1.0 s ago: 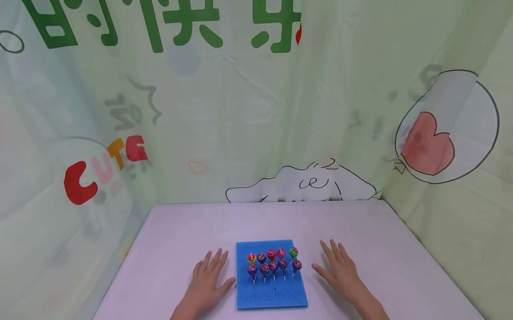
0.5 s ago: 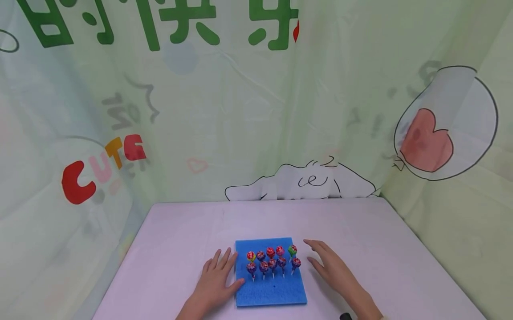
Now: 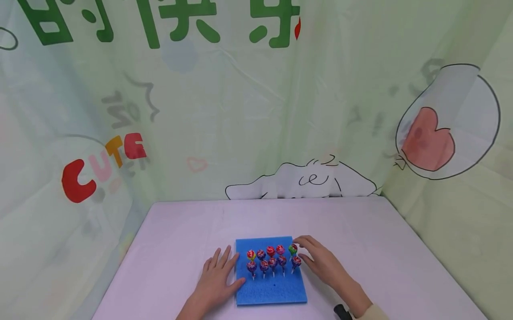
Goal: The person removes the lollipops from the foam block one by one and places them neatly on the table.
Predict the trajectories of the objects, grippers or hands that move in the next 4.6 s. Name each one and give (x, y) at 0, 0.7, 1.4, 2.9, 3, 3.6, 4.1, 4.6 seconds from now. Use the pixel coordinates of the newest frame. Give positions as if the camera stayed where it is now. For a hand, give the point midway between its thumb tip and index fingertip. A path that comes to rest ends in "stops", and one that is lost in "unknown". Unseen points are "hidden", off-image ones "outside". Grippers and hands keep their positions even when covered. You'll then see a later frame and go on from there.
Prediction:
green lollipop: (293, 249) (293, 250) (294, 247) (309, 262) stops
right hand: (307, 249) (306, 251) (305, 247) (320, 261) (320, 261) (320, 260) (318, 260) (315, 259)

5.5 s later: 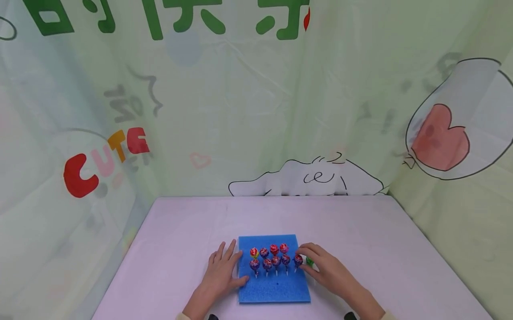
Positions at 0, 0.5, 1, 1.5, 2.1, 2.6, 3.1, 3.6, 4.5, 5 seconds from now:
purple lollipop: (298, 260) (298, 259) (297, 259) (302, 250) (315, 253) (320, 260) stops
right hand: (309, 260) (308, 260) (308, 260) (314, 250) (325, 253) (331, 260) (330, 261) (331, 261) (325, 251) (315, 248)

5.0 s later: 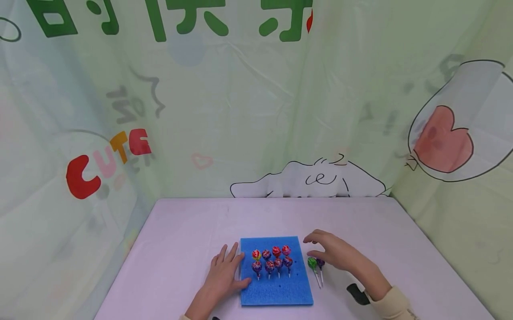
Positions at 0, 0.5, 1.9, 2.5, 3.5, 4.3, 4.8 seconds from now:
pink lollipop: (286, 250) (286, 250) (288, 251) (288, 247) (308, 246) (326, 253) (330, 253)
right hand: (318, 250) (305, 249) (299, 253) (300, 249) (320, 248) (338, 255) (341, 254)

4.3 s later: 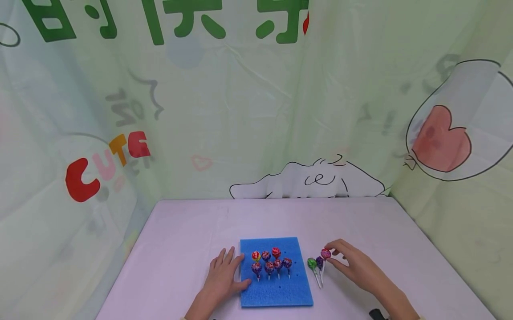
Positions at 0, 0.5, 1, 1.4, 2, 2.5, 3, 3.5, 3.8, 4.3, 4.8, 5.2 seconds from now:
pink lollipop: (325, 253) (329, 253) (330, 256) (334, 260) (330, 262) stops
right hand: (337, 255) (340, 255) (342, 257) (345, 263) (340, 261) (340, 260) (322, 257) (301, 262) (299, 264) (297, 265) (299, 262) (301, 257)

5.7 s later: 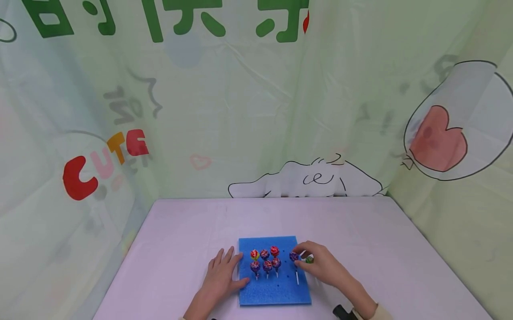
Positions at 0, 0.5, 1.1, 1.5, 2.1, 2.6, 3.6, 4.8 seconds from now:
purple lollipop: (294, 258) (299, 260) (317, 260) (329, 259) (338, 261) stops
right hand: (305, 257) (310, 261) (327, 261) (341, 260) (349, 261) (348, 262) (339, 255) (288, 250)

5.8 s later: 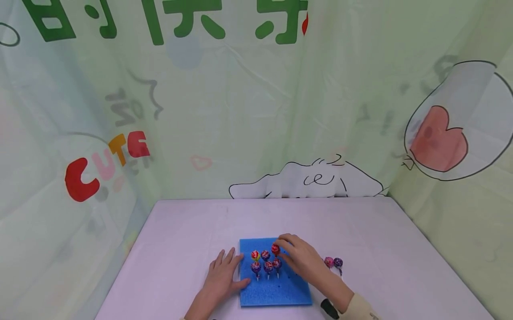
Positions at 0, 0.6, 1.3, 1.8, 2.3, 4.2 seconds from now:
red lollipop: (276, 249) (287, 243) (297, 256) (312, 256) (327, 255) (347, 261)
right hand: (287, 250) (299, 245) (308, 258) (324, 258) (338, 257) (359, 261)

